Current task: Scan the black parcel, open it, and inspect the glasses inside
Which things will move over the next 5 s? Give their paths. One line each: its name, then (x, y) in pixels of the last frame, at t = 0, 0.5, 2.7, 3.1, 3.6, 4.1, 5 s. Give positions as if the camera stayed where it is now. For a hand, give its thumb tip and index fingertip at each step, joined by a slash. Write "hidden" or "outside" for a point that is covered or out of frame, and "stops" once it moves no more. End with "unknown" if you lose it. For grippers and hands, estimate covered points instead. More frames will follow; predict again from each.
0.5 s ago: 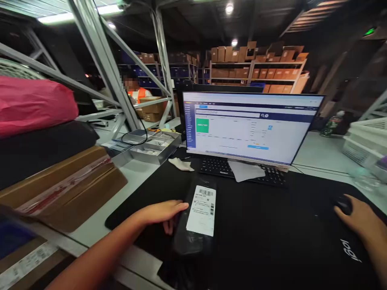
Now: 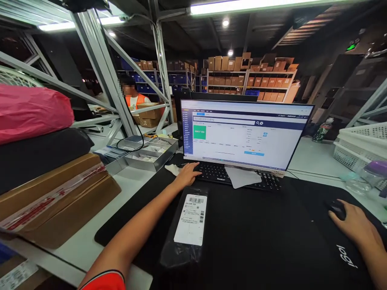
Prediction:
crumpled white tissue: (173, 169) (173, 169) (242, 176) outside (328, 252) (268, 242) (321, 252)
flat white wiping cloth: (242, 177) (242, 177) hidden outside outside (386, 225) (243, 179)
black computer mouse: (337, 209) (340, 208) (346, 211) stops
left hand: (193, 176)/(202, 173) (195, 175)/(197, 172) (239, 174)/(235, 172) outside (321, 238)/(315, 245) (259, 235)/(263, 235) (296, 248)/(313, 234)

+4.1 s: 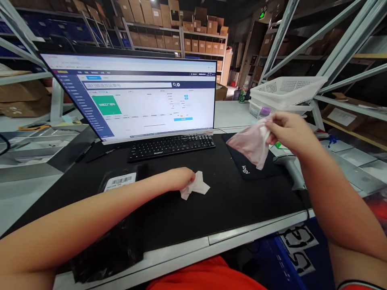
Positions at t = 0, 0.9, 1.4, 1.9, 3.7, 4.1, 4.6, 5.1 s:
crumpled white tissue: (195, 186) (223, 176) (221, 141) (309, 227) hidden (239, 159) (264, 190) (217, 270)
flat white wiping cloth: (251, 144) (176, 148) stops
small dark Logi mouse pad: (253, 164) (253, 164) (253, 164) (252, 154) (270, 149) (267, 150) (257, 154) (254, 155)
left hand: (188, 185)/(191, 184) (207, 180)/(217, 167) (187, 199)/(192, 198) (240, 173)/(238, 166) (261, 131)/(262, 133) (251, 136)/(252, 138) (247, 147)/(250, 147) (213, 175)/(216, 172)
right hand: (258, 127)/(258, 129) (218, 162)/(211, 154) (221, 143)/(220, 143) (313, 228)/(311, 233) unknown

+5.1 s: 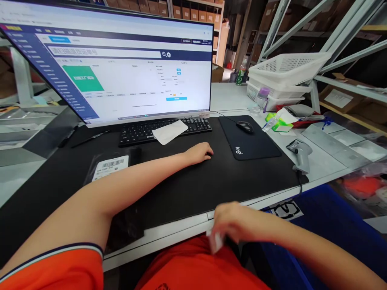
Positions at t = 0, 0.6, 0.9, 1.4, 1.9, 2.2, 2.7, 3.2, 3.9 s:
black parcel with white label: (112, 181) (112, 181) (112, 181) (112, 181) (112, 181) (112, 181) (112, 181) (112, 181) (107, 195)
crumpled white tissue: (215, 240) (268, 184) (270, 175) (264, 170) (263, 169) (255, 166) (213, 216) outside (152, 171)
left hand: (209, 157)/(212, 154) (215, 156)/(212, 159) (209, 154)/(209, 159) (207, 155)/(208, 156) (211, 156)/(210, 159) (206, 230)/(206, 236) unknown
right hand: (219, 228)/(216, 238) (276, 183)/(269, 182) (279, 172)/(274, 171) (262, 171)/(257, 169) (263, 170)/(257, 169) (247, 158)/(245, 158) unknown

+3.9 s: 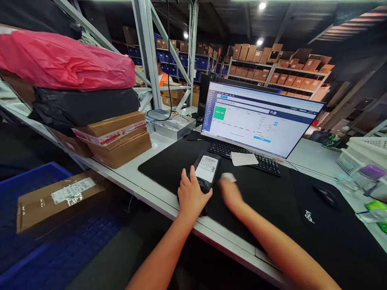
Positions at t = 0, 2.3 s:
crumpled white tissue: (227, 178) (278, 175)
right hand: (224, 186)/(219, 189) (282, 163)/(282, 166)

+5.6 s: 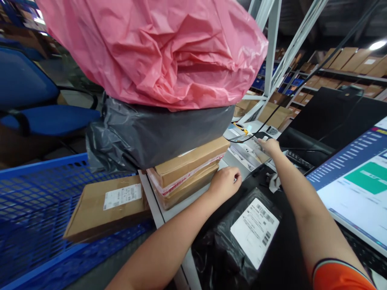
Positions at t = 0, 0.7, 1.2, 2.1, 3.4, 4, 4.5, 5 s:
small clear plastic sleeve: (261, 142) outside hidden outside outside outside outside outside
left hand: (238, 178)/(240, 181) outside unknown
right hand: (258, 141)/(262, 143) outside unknown

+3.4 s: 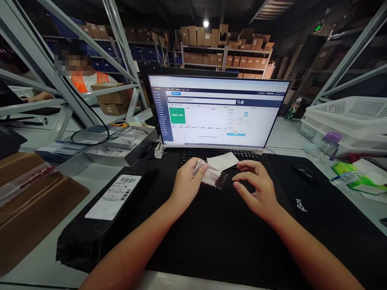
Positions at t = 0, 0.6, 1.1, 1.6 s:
small clear plastic sleeve: (210, 175) (212, 179) (203, 164) (216, 175)
small folded pale lens cloth: (207, 173) (218, 181) (250, 158) (249, 159)
left hand: (206, 163)/(206, 168) (218, 173)/(212, 173) (199, 156)/(194, 159) (214, 171)/(212, 171)
right hand: (234, 182)/(232, 181) (221, 185)/(222, 186) (256, 159)/(258, 162) (255, 162)/(254, 159)

